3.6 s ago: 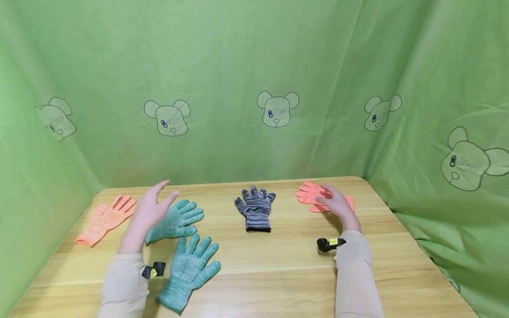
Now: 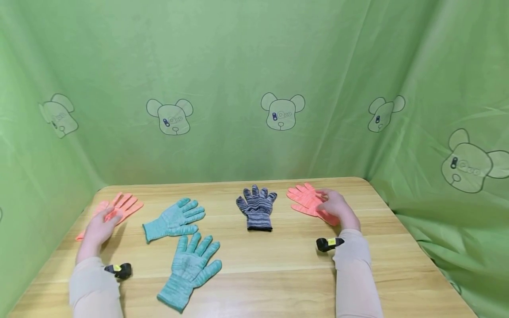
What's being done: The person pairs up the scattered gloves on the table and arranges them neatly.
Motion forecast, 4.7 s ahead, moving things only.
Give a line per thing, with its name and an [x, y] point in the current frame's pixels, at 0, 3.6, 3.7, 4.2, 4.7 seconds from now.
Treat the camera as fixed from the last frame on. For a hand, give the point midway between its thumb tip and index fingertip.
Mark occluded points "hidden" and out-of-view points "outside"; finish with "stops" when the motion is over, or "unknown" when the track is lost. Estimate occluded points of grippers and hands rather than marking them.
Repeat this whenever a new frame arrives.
left hand: [133, 195] [120, 226] [120, 225] [121, 221] [121, 215]
right hand: [328, 199] [318, 199] stops

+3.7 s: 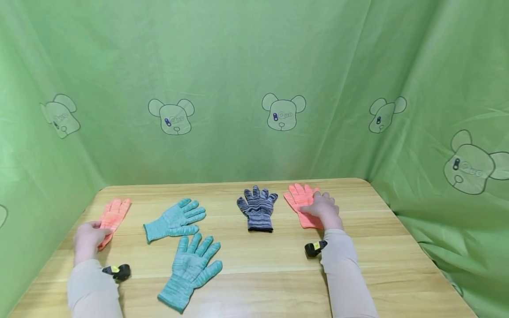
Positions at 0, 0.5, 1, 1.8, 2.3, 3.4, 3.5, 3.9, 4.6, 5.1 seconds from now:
orange knit glove: [112, 221] [111, 218] [112, 211] [116, 197] [120, 189] [159, 179] [162, 179] [178, 179] [204, 176] [222, 174]
left hand: [121, 225] [121, 221] [122, 215] [127, 203] [133, 195] [168, 184] [172, 183] [186, 184] [212, 181] [231, 178]
right hand: [318, 200] [318, 201] [318, 201] [319, 199] [321, 196] [316, 183] [315, 182] [306, 179] [290, 178] [286, 177]

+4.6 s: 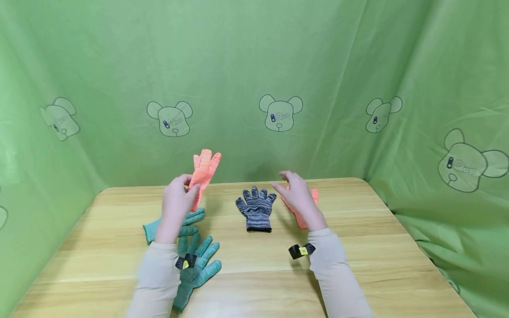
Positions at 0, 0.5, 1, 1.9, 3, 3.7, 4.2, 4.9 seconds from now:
orange knit glove: [203, 177] [220, 175] [236, 174] [253, 179] [268, 182] [269, 183] [273, 185] [279, 188]
left hand: [211, 181] [229, 178] [244, 178] [262, 182] [277, 185] [279, 186] [282, 188] [288, 189]
right hand: [288, 178] [284, 177] [282, 177] [278, 177] [287, 179] [288, 179] [291, 179] [298, 181]

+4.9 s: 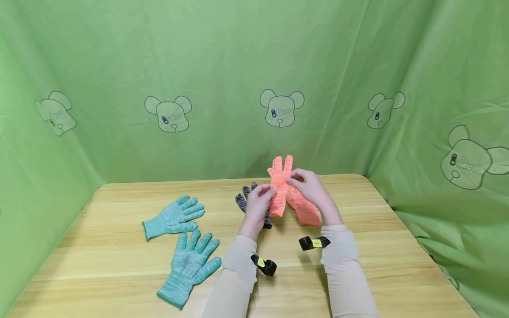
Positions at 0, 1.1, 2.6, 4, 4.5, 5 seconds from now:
orange knit glove: [279, 185] [290, 192] [304, 196] [306, 198] stops
left hand: [288, 186] [297, 191] [306, 194] [308, 196] stops
right hand: [299, 178] [309, 184] [322, 185] [328, 190] [328, 193] [328, 194]

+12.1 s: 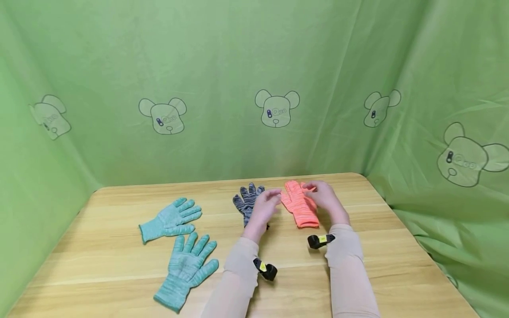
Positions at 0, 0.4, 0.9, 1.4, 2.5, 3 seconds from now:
left hand: [293, 192] [285, 190] [276, 190] [265, 189] [238, 193] [225, 195]
right hand: [316, 189] [314, 187] [314, 183] [313, 179] [298, 177] [288, 178]

